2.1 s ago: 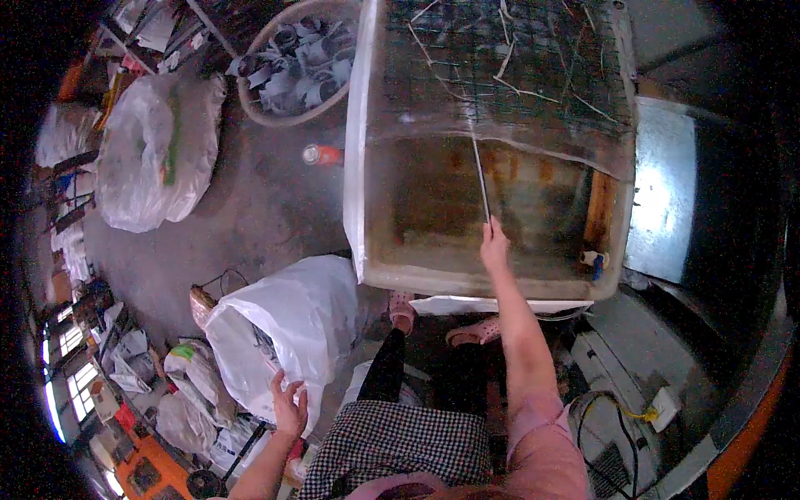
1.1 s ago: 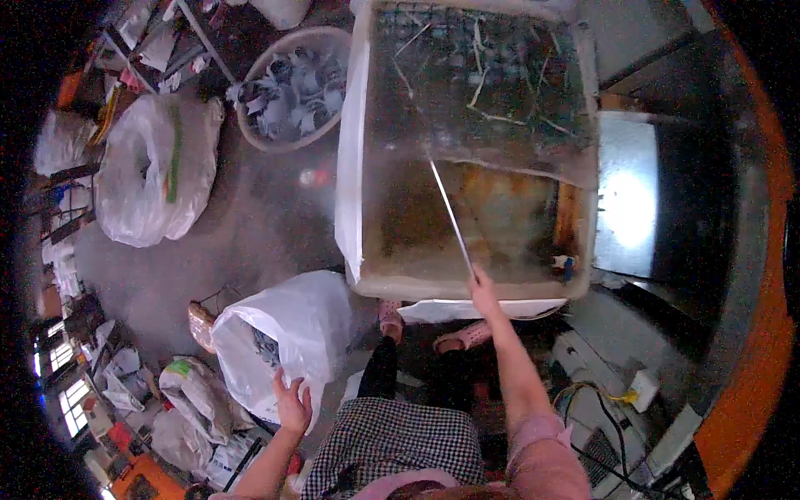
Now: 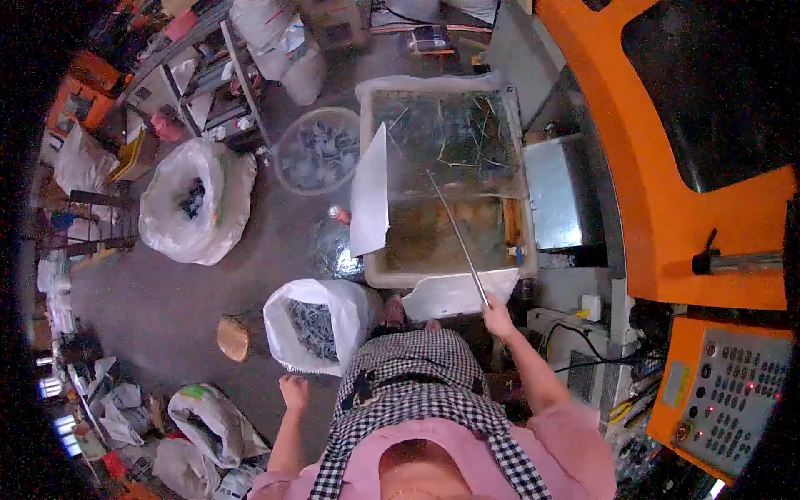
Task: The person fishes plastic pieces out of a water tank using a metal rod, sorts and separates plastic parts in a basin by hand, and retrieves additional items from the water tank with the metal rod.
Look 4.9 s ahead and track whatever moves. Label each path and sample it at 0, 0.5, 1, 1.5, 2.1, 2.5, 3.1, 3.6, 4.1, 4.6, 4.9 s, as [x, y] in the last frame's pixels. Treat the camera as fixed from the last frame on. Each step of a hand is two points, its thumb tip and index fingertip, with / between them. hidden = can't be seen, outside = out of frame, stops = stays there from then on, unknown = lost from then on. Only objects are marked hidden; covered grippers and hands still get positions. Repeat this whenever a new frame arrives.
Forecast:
long metal rod: [459, 240] [466, 244] [496, 278] [484, 304] [483, 297] [476, 282] [483, 297] [474, 273] [469, 228] [463, 253] [462, 233]
small gray molded plastic piece: hidden hidden hidden [483, 241] [465, 243] [461, 235] [451, 233] [452, 214] hidden hidden hidden
left hand: [304, 381]/[300, 379] [303, 382]/[301, 381] [303, 350]/[298, 348] [302, 353]/[298, 350] [306, 348]/[302, 342] [303, 357]/[299, 351] [315, 365]/[312, 360] [323, 367]/[320, 361] [327, 379]/[322, 373] [327, 386]/[323, 378] [325, 386]/[320, 377]
right hand: [483, 305]/[484, 293] [472, 296]/[470, 294] [493, 324]/[493, 323] [483, 342]/[489, 333] [484, 337]/[491, 329] [486, 325]/[487, 320] [500, 353]/[504, 342] [485, 321]/[487, 314] [473, 266]/[478, 258] [477, 306]/[480, 295] [469, 277]/[472, 267]

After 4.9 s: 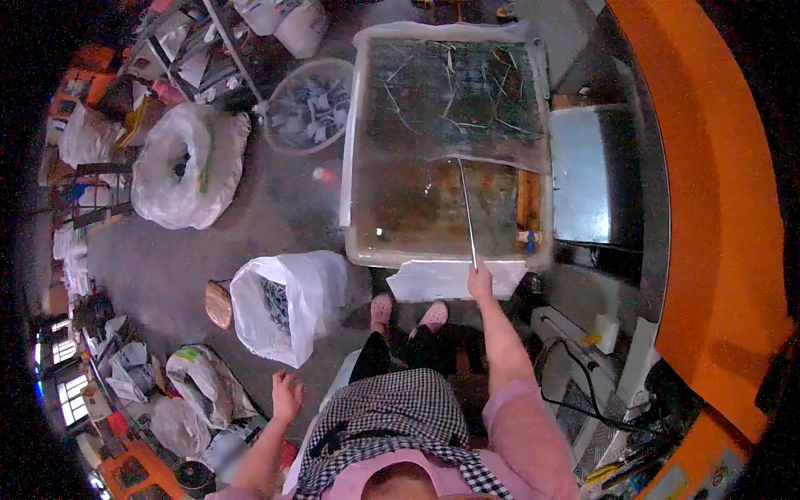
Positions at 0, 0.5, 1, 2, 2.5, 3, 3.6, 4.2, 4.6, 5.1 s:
long metal rod: [468, 212] [466, 183] [468, 193] [422, 192] [354, 272] stops
left hand: [300, 387]/[295, 378] [305, 387]/[302, 376] [302, 380]/[299, 370] [278, 407]/[274, 401] [236, 387]/[235, 383] [223, 396]/[224, 396] [207, 378]/[209, 378] [183, 385]/[184, 385] [177, 378]/[180, 379] [176, 297]/[176, 298]
right hand: [471, 266]/[476, 253] [466, 221]/[472, 212] [468, 237]/[473, 227] [413, 283]/[426, 262] [424, 357]/[433, 346] [367, 351]/[369, 338] [336, 349]/[339, 344] [226, 305]/[230, 299] [228, 298]/[232, 288] [216, 313]/[219, 302]

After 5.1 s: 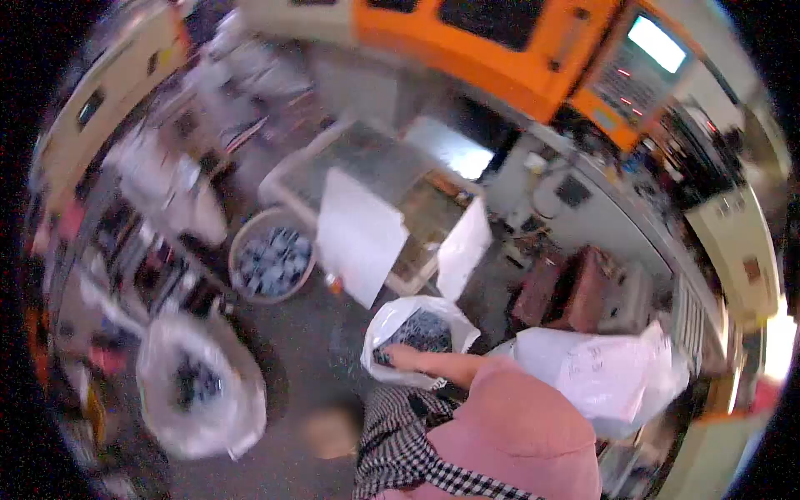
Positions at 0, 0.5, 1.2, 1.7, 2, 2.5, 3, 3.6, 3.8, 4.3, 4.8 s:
gray molded plastic piece with runner: hidden hidden hidden hidden hidden hidden [282, 249] [271, 227] [281, 223] [263, 237] [254, 220]
left hand: [326, 433]/[326, 435] [313, 380]/[313, 383] [241, 458]/[242, 460] [220, 406]/[225, 409] [214, 337]/[216, 339] [240, 261]/[241, 263] [243, 249]/[241, 249] [254, 235]/[251, 239] [246, 232]/[251, 240] [257, 230]/[259, 229] [266, 238]/[267, 238]
right hand: [391, 360]/[383, 355] [412, 378]/[410, 367] [352, 375]/[356, 366] [313, 283]/[315, 279] [292, 263]/[292, 256] [269, 258]/[277, 244] [282, 252]/[289, 239] [270, 222]/[274, 219] [286, 208]/[287, 211] [261, 245]/[257, 234] [267, 231]/[264, 219]

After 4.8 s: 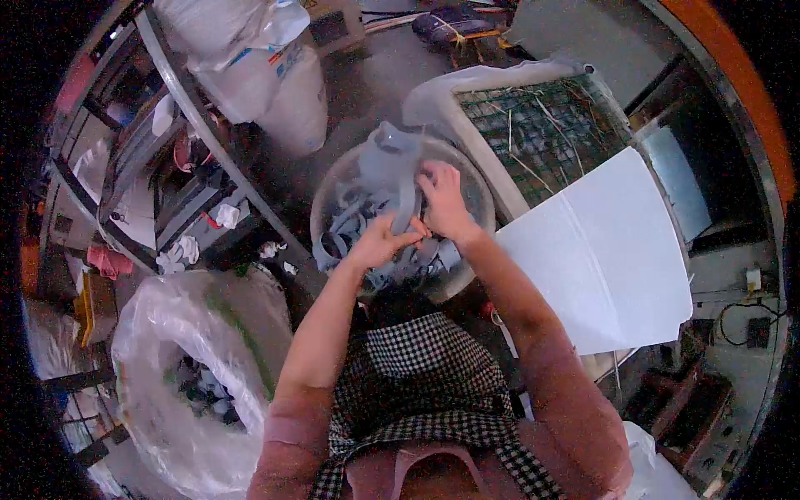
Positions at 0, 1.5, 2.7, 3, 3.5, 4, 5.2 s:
long metal rod: [616, 371] [616, 371] [697, 355] [720, 348] [683, 317] [602, 364] hidden
curved gray plastic part: [340, 231] [318, 190] [358, 204] [361, 204] [357, 211] [330, 219] [282, 206]
gray molded plastic piece with runner: [394, 169] [710, 209] hidden hidden hidden hidden hidden
left hand: [423, 234]/[423, 232] [355, 209]/[340, 208] [375, 212]/[363, 237] [377, 210]/[367, 233] [374, 217]/[366, 240] [356, 228]/[354, 241] [307, 204]/[314, 212]
right hand: [419, 206]/[421, 177] [711, 234]/[709, 234] [644, 343]/[645, 337] [722, 378]/[724, 366] [665, 345]/[665, 345] [630, 342]/[633, 344] [355, 210]/[358, 192]

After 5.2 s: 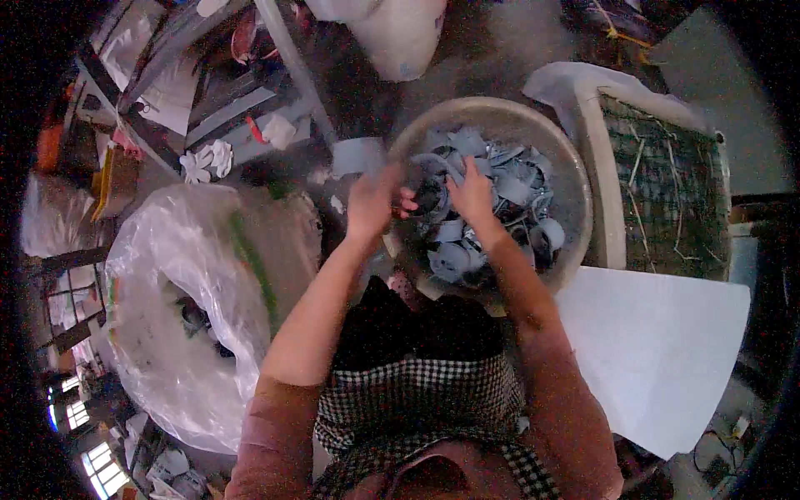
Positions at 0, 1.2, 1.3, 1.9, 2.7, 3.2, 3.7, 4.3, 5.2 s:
curved gray plastic part: [360, 157] [375, 190] [372, 193] [386, 188] [444, 209] [438, 244] [418, 205] [400, 202] [126, 363]
gray molded plastic piece with ring: [432, 177] [504, 276] [506, 284] [517, 267] [773, 325] [551, 201] [515, 235] [475, 223] [148, 335]
left hand: [399, 169]/[402, 180] [454, 213]/[445, 233] [451, 214]/[448, 240] [458, 217]/[459, 246] [503, 253]/[490, 250] [535, 293]/[530, 265] [533, 297]/[526, 260] [509, 270]/[495, 247] [155, 376]/[162, 367]
right hand: [447, 182]/[459, 161] [503, 266]/[535, 264] [508, 264]/[536, 256] [613, 241]/[588, 245] [758, 381]/[754, 370] [545, 259]/[542, 249] [563, 279]/[572, 250] [551, 281]/[549, 259] [757, 324]/[765, 322]

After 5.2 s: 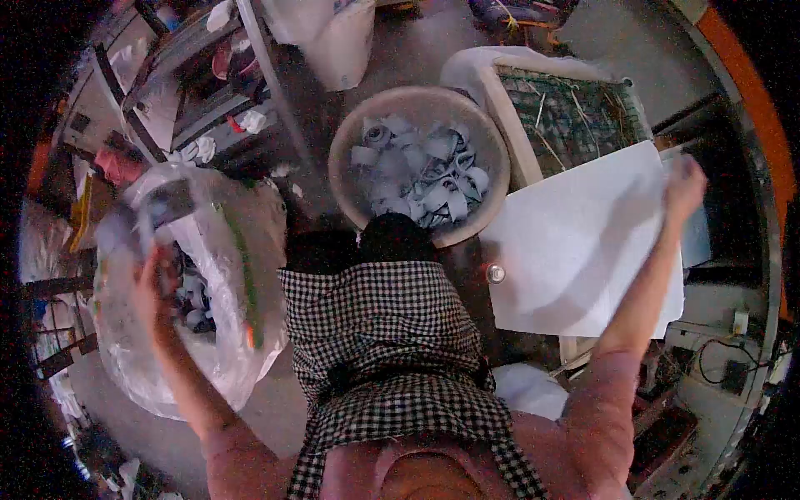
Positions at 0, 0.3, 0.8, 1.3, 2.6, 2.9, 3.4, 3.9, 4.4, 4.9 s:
curved gray plastic part: [131, 231] [127, 304] hidden hidden hidden hidden hidden hidden hidden hidden
gray molded plastic piece with ring: [160, 206] [155, 299] hidden hidden hidden hidden hidden hidden hidden hidden
bunch of curved gray plastic parts: hidden hidden [430, 187] [393, 123] [400, 130] [402, 135] [398, 127] [355, 107] [341, 101] [338, 100]
left hand: [154, 245]/[160, 244] [143, 291]/[139, 286] [268, 161]/[268, 150] [419, 151]/[404, 148] [429, 154]/[418, 156] [421, 142]/[414, 157] [408, 126]/[416, 137] [376, 114]/[378, 126] [352, 100]/[358, 119] [360, 105]/[361, 122]
right hand: [671, 160]/[681, 159] [465, 174]/[461, 165] [444, 178]/[438, 166] [416, 132]/[423, 132] [430, 152]/[435, 138] [444, 148]/[451, 132] [403, 146]/[420, 142] [450, 174]/[468, 161] [455, 204]/[477, 173] [463, 184]/[468, 171]

